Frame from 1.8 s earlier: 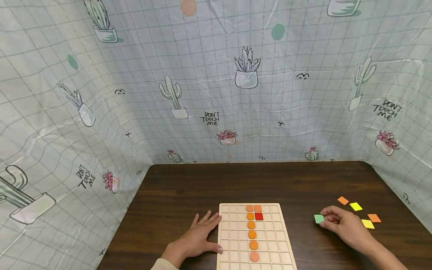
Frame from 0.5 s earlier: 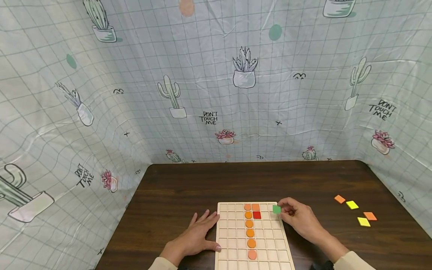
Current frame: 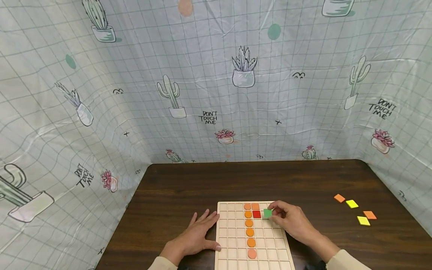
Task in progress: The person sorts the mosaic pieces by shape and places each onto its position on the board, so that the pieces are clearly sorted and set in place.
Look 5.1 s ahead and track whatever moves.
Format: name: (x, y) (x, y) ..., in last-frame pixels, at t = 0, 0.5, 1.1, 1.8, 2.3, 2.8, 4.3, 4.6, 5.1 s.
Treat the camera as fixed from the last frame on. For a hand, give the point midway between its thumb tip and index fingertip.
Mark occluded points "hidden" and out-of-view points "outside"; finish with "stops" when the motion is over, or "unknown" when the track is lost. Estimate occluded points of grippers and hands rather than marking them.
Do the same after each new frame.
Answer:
green square tile: (268, 214) (259, 219) (258, 222) stops
right hand: (269, 212) (260, 218) (259, 222) (258, 222) (258, 222) (259, 222) (293, 208) (313, 206) (342, 208)

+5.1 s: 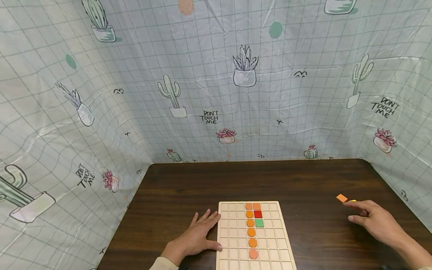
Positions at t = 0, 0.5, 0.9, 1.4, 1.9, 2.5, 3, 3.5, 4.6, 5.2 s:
yellow square tile: (366, 221) (366, 221) (365, 220) (365, 219) (364, 219) (359, 216) (355, 212) (349, 212) (323, 210) (308, 210)
right hand: (344, 207) (362, 216) (363, 217) (363, 218) (361, 218) (356, 215) (352, 210) (347, 208) (323, 208) (309, 209)

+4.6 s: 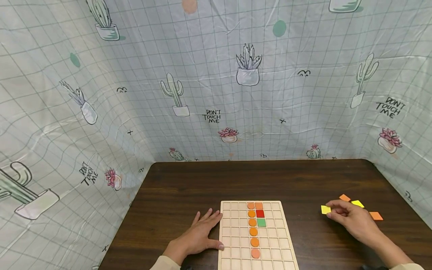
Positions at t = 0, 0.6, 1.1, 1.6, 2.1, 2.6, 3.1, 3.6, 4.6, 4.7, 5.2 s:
yellow square tile: (326, 210) (312, 211) (299, 212) (287, 214) (274, 222) (266, 229) (264, 232) stops
right hand: (326, 208) (311, 209) (300, 211) (288, 215) (276, 220) (268, 228) (265, 232) (265, 232) (263, 230) (263, 230) (268, 223)

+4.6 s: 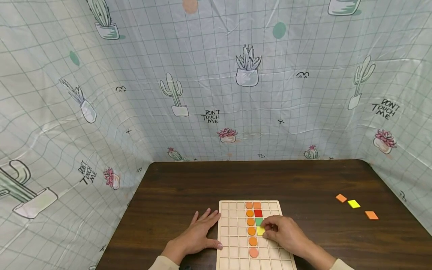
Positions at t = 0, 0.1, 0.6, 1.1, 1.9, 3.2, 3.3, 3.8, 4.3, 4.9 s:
orange square tile: (372, 215) (372, 215) (372, 215) (372, 215) hidden (371, 216) (371, 215) (363, 217) (354, 213) (341, 211)
right hand: (261, 230) (262, 229) (266, 222) (289, 212) (337, 202) (371, 214) (370, 214) (362, 216) (353, 210) (340, 208)

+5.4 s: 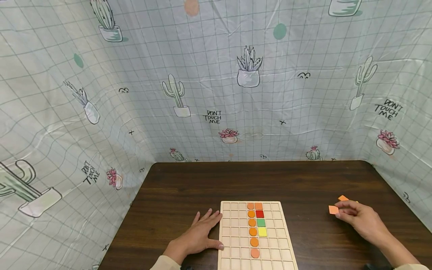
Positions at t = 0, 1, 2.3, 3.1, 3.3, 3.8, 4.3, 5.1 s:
orange square tile: (333, 210) (317, 211) (297, 218) (279, 227) (275, 229) (267, 238) (265, 242) (264, 242)
right hand: (334, 207) (318, 210) (298, 217) (281, 226) (276, 229) (268, 238) (266, 242) (265, 242)

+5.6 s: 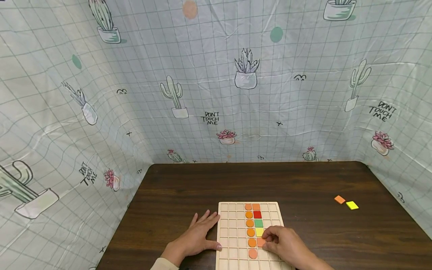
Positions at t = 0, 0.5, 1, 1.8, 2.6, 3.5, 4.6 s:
right hand: (263, 242) (265, 235) (267, 232) (288, 214) (312, 202) (355, 201) (348, 203)

